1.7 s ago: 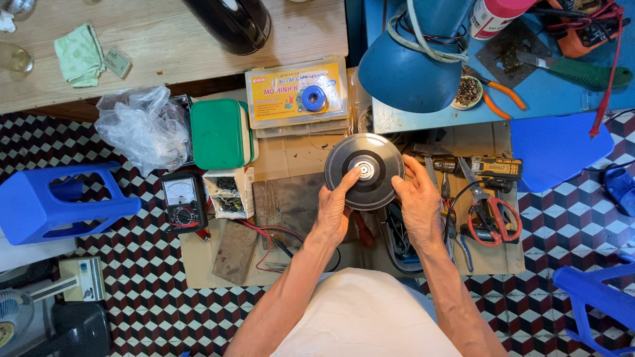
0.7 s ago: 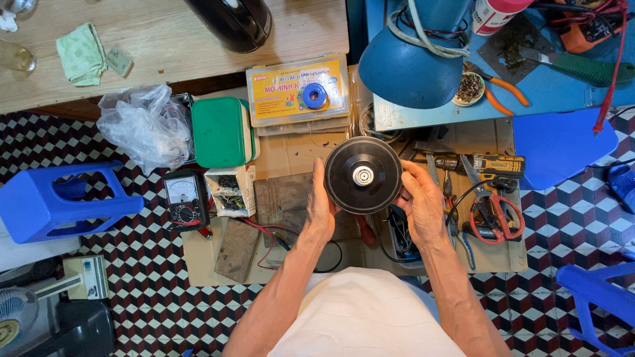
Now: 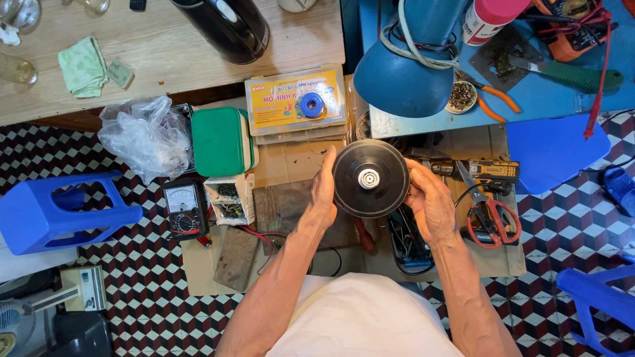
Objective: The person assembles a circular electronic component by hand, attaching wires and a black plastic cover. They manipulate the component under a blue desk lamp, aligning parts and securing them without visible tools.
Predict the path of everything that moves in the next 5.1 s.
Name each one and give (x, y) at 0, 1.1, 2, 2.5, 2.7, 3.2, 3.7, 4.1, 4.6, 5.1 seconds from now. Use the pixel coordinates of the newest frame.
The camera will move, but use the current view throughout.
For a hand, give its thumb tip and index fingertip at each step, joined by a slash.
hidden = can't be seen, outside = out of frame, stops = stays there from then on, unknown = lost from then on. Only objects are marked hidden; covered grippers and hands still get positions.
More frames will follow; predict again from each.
round black kettle base with cord: (369, 178) (379, 162) (394, 123) (398, 119) (399, 119) (399, 119) (396, 133) (388, 149) (381, 157) (379, 163)
left hand: (327, 150)/(348, 154) (341, 131)/(354, 134) (402, 162)/(377, 91) (401, 159)/(380, 94) (401, 158)/(384, 101) (400, 157)/(385, 101) (389, 133)/(363, 109) (355, 130)/(363, 145) (340, 136)/(362, 136) (342, 146)/(363, 142)
right hand: (417, 172)/(402, 161) (414, 165)/(418, 145) (430, 141)/(432, 122) (432, 138)/(430, 124) (434, 137)/(431, 124) (434, 136)/(434, 129) (431, 142)/(436, 125) (429, 150)/(427, 135) (420, 158)/(418, 144) (417, 154)/(417, 151)

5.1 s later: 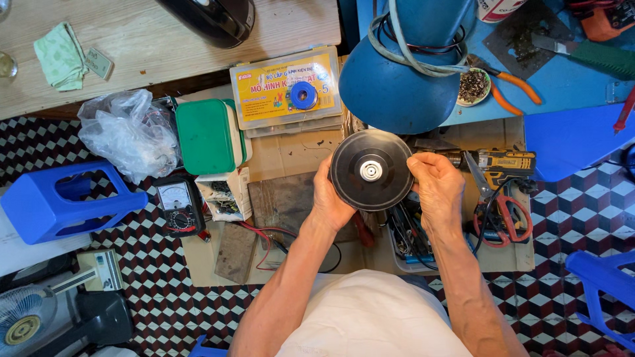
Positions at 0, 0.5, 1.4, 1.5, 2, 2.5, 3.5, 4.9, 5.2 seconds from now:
round black kettle base with cord: (371, 171) (371, 174) (366, 141) (372, 129) (381, 128) (385, 129) (384, 132) (383, 176) (381, 178)
left hand: (332, 154)/(354, 148) (327, 160)/(352, 154) (324, 128)/(349, 121) (332, 112)/(350, 109) (397, 169)/(360, 93) (396, 149)/(369, 99) (384, 139)/(376, 119) (369, 169)/(368, 160) (371, 170)/(367, 159)
right hand: (412, 161)/(413, 156) (411, 164)/(413, 157) (406, 151)/(401, 136) (407, 137)/(402, 125) (405, 145)/(423, 114) (423, 140)/(422, 120) (421, 142)/(419, 123) (410, 168)/(414, 137) (411, 171)/(413, 143)

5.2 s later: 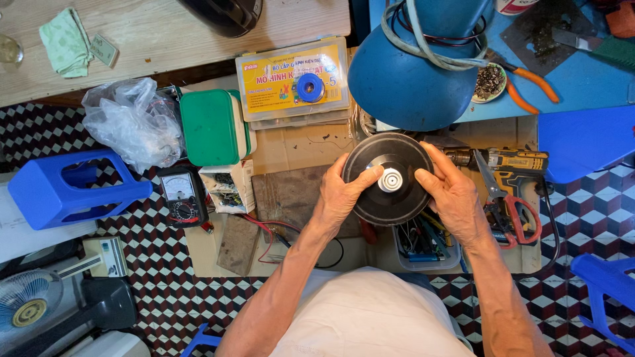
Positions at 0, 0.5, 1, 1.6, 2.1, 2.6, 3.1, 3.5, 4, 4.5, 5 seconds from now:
left hand: (378, 171)/(374, 158) (373, 168)/(373, 158) (341, 145)/(370, 146) (341, 142)/(364, 145) (341, 143)/(366, 146) (340, 145)/(365, 148) (341, 147)/(363, 148) (341, 149)/(365, 150) (340, 151)/(365, 153) (362, 158)/(368, 148) (362, 159)/(369, 152)
right hand: (419, 173)/(422, 143) (411, 182)/(422, 146) (419, 172)/(428, 146) (413, 160)/(423, 142) (419, 155)/(425, 143) stops

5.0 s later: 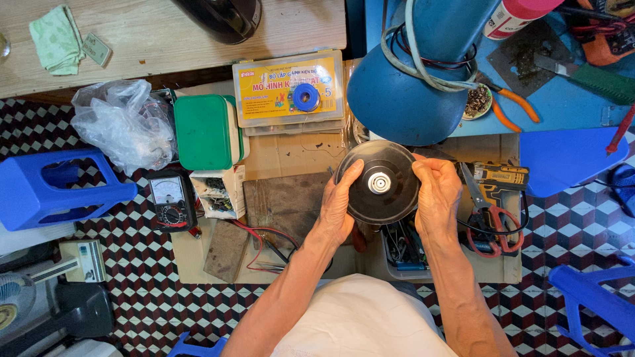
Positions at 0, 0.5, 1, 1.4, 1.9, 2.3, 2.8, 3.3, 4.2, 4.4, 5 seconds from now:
round black kettle base with cord: (379, 182) (377, 183) (377, 183) (375, 185) (376, 193) (377, 195) (384, 197) (367, 186) (396, 147) (396, 145) (386, 148)
left hand: (358, 166)/(365, 159) (363, 169)/(364, 161) (365, 171)/(362, 160) (360, 173)/(360, 160) (372, 171)/(376, 156) (376, 171)/(379, 158) (382, 170)/(386, 159) (361, 149)/(369, 152) (387, 180)/(390, 176) (386, 179)/(388, 174) (349, 152)/(361, 149)
right hand: (417, 163)/(418, 160) (417, 165)/(421, 161) (412, 167)/(407, 158) (408, 168)/(401, 159) (405, 180)/(406, 163) (405, 179)/(402, 164) (399, 168)/(396, 157) (410, 182)/(401, 183) (427, 165)/(414, 165) (426, 166)/(412, 165) (419, 168)/(407, 165)

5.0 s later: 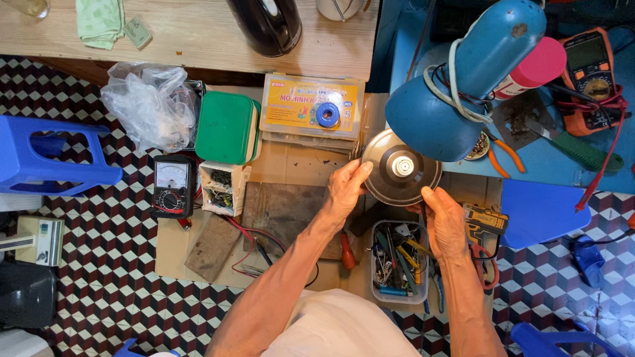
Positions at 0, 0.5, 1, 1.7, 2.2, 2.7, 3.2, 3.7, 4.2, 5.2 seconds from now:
round black kettle base with cord: (402, 168) (403, 169) (402, 177) (397, 186) (394, 190) (392, 195) (380, 189) (383, 183) (396, 191) (386, 197)
orange-handled cutting pliers: (498, 149) (498, 149) (498, 149) (498, 149) (498, 149) (498, 149) (498, 149) (514, 163) (428, 194) (498, 172)
left hand: (369, 165)/(378, 165) (369, 168)/(377, 169) (385, 173)/(388, 165) (374, 155)/(384, 156) (374, 156)/(377, 160) (380, 172)/(383, 166) (373, 168)/(375, 163) (380, 158)/(383, 147) (395, 169)/(391, 156) (379, 170)/(377, 163)
right hand: (429, 189)/(417, 187) (424, 181)/(419, 165) (423, 184)/(416, 165) (434, 174)/(413, 166) (426, 180)/(412, 167) (426, 197)/(450, 164) (482, 167)/(498, 156) (512, 169)/(514, 171) (431, 204)/(435, 193) (486, 177)/(506, 174)

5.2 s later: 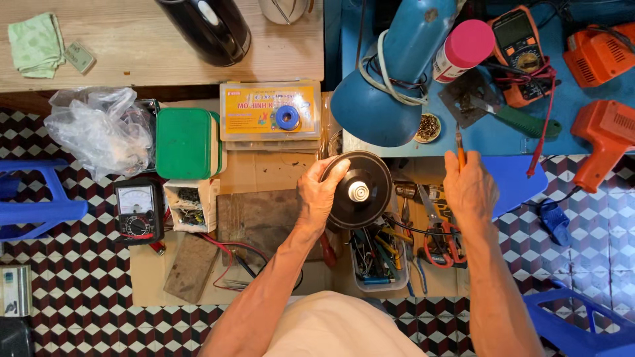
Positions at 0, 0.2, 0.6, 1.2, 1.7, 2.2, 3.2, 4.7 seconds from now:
round black kettle base with cord: (357, 189) (363, 192) (366, 190) (366, 188) (395, 183) (396, 206) (453, 227) (142, 224)
orange-handled cutting pliers: (460, 151) (462, 124) (470, 128) stops
left hand: (346, 164)/(344, 157) (346, 167)/(346, 162) (345, 165)/(349, 160) (347, 162)/(351, 159) (353, 203)/(371, 175) (386, 192)/(389, 204) (445, 240)/(444, 234) (137, 241)/(139, 226)
right hand: (450, 157)/(467, 152) (452, 135)/(479, 123) (381, 185)/(381, 171) (380, 185)/(381, 171) (412, 177)/(403, 169) (398, 225)/(404, 212) (504, 237)/(524, 226) (336, 232)/(340, 230)

